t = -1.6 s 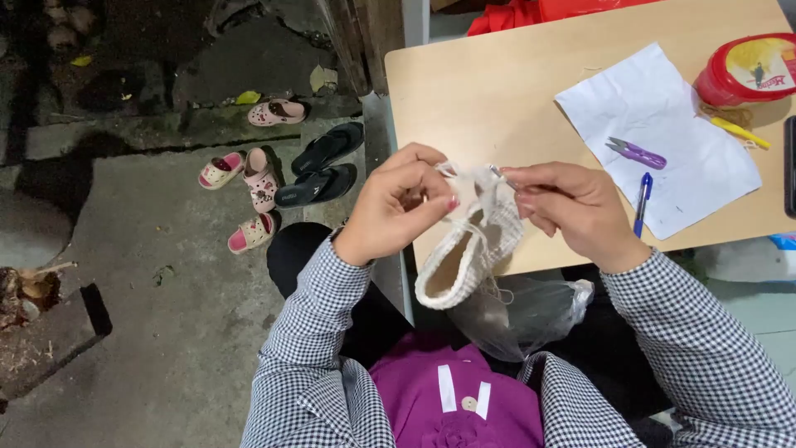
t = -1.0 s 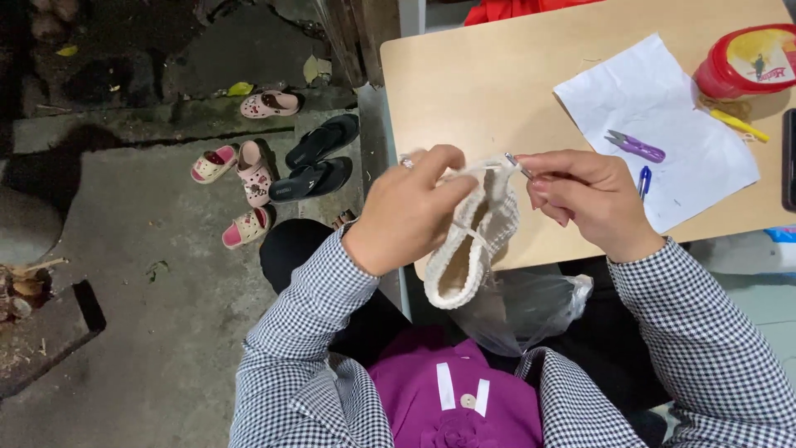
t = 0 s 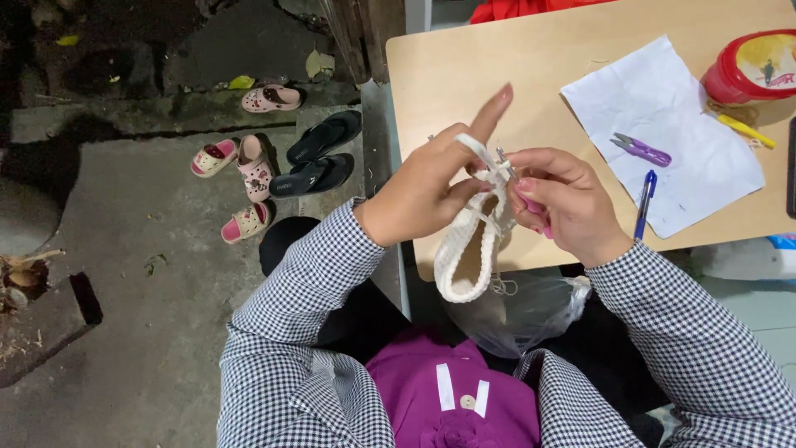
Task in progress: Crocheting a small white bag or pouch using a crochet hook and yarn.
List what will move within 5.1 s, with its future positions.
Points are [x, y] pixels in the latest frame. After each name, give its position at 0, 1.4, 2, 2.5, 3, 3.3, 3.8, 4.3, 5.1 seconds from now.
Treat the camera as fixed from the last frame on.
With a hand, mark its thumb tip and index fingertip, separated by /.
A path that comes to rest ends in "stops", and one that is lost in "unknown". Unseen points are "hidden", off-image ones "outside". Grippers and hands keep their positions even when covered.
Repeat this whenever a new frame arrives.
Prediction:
white crocheted pouch: [470, 243] [469, 256] [481, 260] [482, 263] [461, 262] [483, 271] [462, 279] [469, 284] [469, 281]
pink-handled crochet hook: [527, 197] [486, 190] [494, 199] [501, 206] [507, 209] [505, 211] [522, 211] [534, 218] [524, 224]
white yarn: [474, 146] [457, 167] [449, 170] [440, 177] [441, 155] [449, 176] [449, 168] [456, 177] [449, 180]
left hand: [501, 179]/[503, 162] [459, 183]/[446, 192] [474, 183]/[473, 149] [481, 195]/[423, 122] [479, 193]/[457, 191] [485, 208]/[427, 122] [487, 212]/[481, 190] [475, 221]/[459, 104] [463, 212]/[474, 129]
right hand: [525, 186]/[510, 153] [529, 206]/[487, 188] [521, 206]/[494, 182] [501, 212]/[495, 183] [502, 211]/[493, 183] [506, 211]/[505, 183] [516, 213]/[519, 194] [518, 218]/[531, 199] [514, 222]/[500, 203]

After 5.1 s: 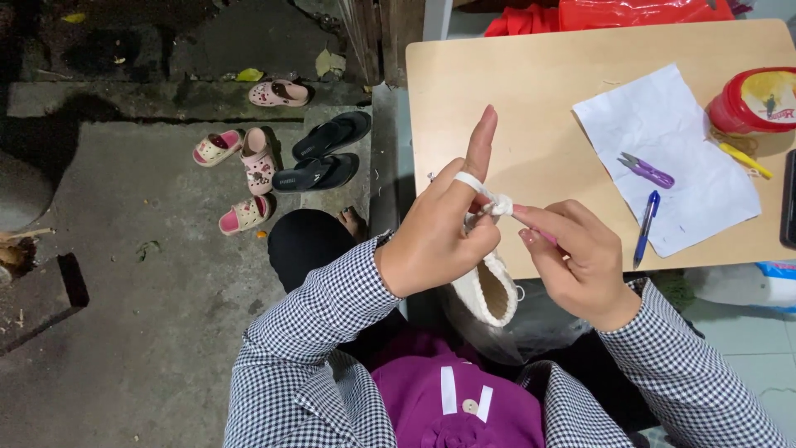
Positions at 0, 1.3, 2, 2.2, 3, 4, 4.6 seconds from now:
white crocheted pouch: [485, 284] [495, 293] [472, 283] [471, 279] [471, 253] [481, 273] [483, 263]
pink-handled crochet hook: [540, 231] [532, 225] [528, 213] [524, 205] [537, 212] [585, 206] [561, 218]
white yarn: [471, 183] [484, 183] [475, 183] [479, 181] [553, 176] [549, 175] [513, 161]
left hand: [482, 216]/[502, 135] [499, 222]/[521, 173] [493, 203]/[506, 124] [487, 203]/[515, 131] [532, 215]/[520, 205] [558, 204]/[588, 183] [542, 181]/[510, 199]
right hand: [529, 230]/[518, 210] [534, 226]/[538, 225] [533, 229]/[536, 218] [546, 223]/[529, 200] [583, 259]/[549, 217] [591, 216]/[566, 185] [582, 240]/[558, 208]

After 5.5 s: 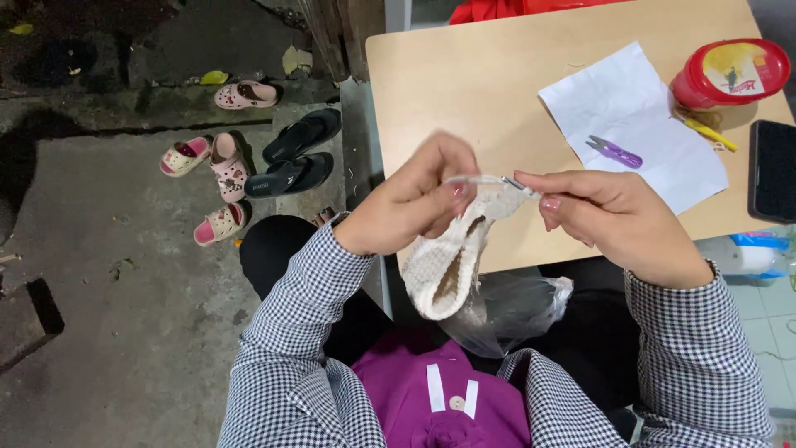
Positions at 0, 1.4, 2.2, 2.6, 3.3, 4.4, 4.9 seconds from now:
white crocheted pouch: [448, 259] [474, 265] [469, 266] [493, 258] [505, 277] [451, 288] [471, 286]
pink-handled crochet hook: [527, 189] [555, 230] [564, 244] [563, 217] [546, 220] [548, 196] [556, 216]
white yarn: [473, 180] [527, 185] [530, 214] [541, 183] [516, 182] [497, 177] [481, 178]
left hand: [466, 188]/[471, 182] [520, 239]/[549, 170] [506, 245]/[555, 217] [535, 228]/[553, 175] [521, 240]/[545, 152] [500, 218]/[516, 204] [509, 188]/[514, 200]
right hand: [545, 204]/[517, 177] [561, 241]/[561, 230] [574, 251]/[575, 243] [570, 233]/[551, 205] [555, 237]/[541, 214] [519, 218]/[513, 184] [520, 227]/[522, 220]

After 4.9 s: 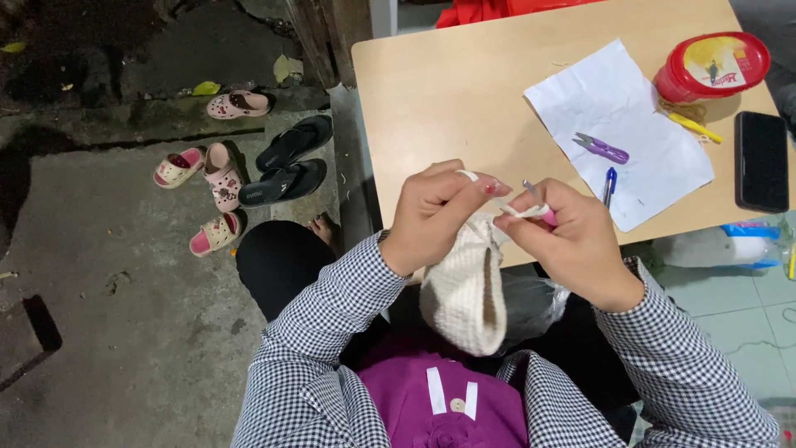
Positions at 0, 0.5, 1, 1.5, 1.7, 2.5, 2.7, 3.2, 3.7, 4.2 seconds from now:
white crocheted pouch: [464, 284] [472, 272] [483, 264] [563, 129] [570, 154] [518, 173] [476, 158] [445, 148] stops
pink-handled crochet hook: [545, 212] [529, 187] [538, 183] [652, 89] [660, 86] [632, 126] [610, 136] [537, 159] [533, 177] [529, 190]
white yarn: [470, 177] [470, 158] [457, 149] [433, 268] [411, 262] [432, 242] stops
left hand: [496, 185]/[501, 197] [448, 118]/[465, 131] [434, 152]/[450, 149] [407, 229]/[428, 206] [377, 198]/[385, 205] [462, 184]/[459, 130] [426, 141]/[426, 103] [488, 225]/[480, 171] [477, 232]/[461, 192] [469, 204]/[475, 193]
right hand: [511, 224]/[512, 217] [513, 209]/[509, 189] [506, 198]/[506, 164] [625, 66]/[636, 69] [615, 85]/[648, 66] [602, 101]/[605, 103] [577, 123]/[568, 118] [503, 174]/[502, 147] [494, 161]/[492, 166] [502, 151]/[496, 164]

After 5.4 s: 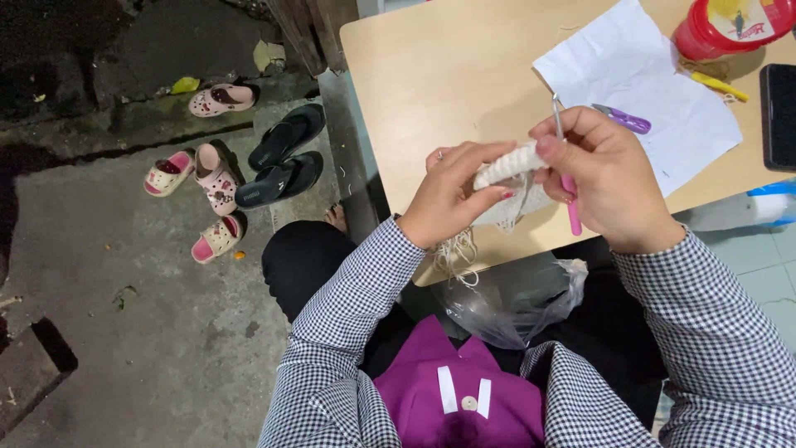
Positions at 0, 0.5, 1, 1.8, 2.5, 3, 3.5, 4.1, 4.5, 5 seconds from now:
white crocheted pouch: [510, 187] [528, 179] [521, 192] [471, 140] [441, 172] [512, 205] [534, 241] [514, 240] [503, 260] [501, 256]
pink-handled crochet hook: [567, 174] [585, 167] [589, 171] [568, 145] [597, 157] [597, 155] [631, 156] [593, 159] [577, 181] [576, 182]
white yarn: [455, 253] [455, 253] [455, 253] [455, 253] [455, 253] [455, 253] [486, 199] [535, 113] [538, 133] [541, 137]
left hand: [508, 191]/[512, 147] [522, 189]/[518, 144] [512, 211]/[528, 188] [527, 194]/[529, 183] [551, 203]/[530, 170] [554, 169]/[563, 145] [537, 206]/[562, 196] [551, 185]/[552, 135] [551, 196]/[554, 152] [544, 172]/[560, 143]
right hand: [540, 142]/[539, 138] [562, 136]/[560, 136] [566, 143]/[555, 123] [569, 153]/[544, 139] [551, 174]/[581, 96] [573, 164]/[594, 95] [572, 175]/[584, 145] [570, 168]/[584, 152] [577, 189]/[568, 158] [581, 189]/[555, 159]

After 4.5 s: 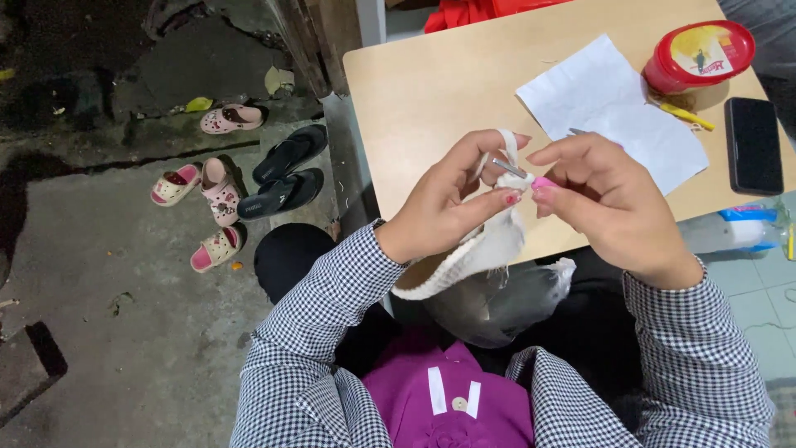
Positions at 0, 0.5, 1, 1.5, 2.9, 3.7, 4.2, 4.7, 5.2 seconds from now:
white crocheted pouch: [473, 249] [474, 250] [463, 244] [454, 246] [454, 251] [453, 248] [447, 257] [462, 263] [452, 252]
pink-handled crochet hook: [537, 182] [541, 186] [535, 171] [535, 172] [548, 156] [555, 130] [529, 171] [516, 187] [508, 166]
white yarn: [509, 143] [515, 147] [491, 128] [492, 133] [506, 156] [512, 148] [484, 164] [430, 156] [416, 224]
left hand: [514, 193]/[516, 155] [513, 177]/[525, 151] [505, 170]/[494, 108] [496, 177]/[493, 116] [513, 183]/[516, 171] [501, 175]/[494, 167] [495, 186]/[480, 185] [417, 137]/[428, 169] [475, 180]/[475, 112]
right hand: [538, 189]/[530, 162] [545, 193]/[523, 165] [532, 179]/[539, 157] [543, 179]/[534, 175] [521, 161]/[546, 173] [532, 138]/[544, 156] [484, 196]/[491, 171] [489, 200]/[491, 184] [490, 181]/[487, 160]

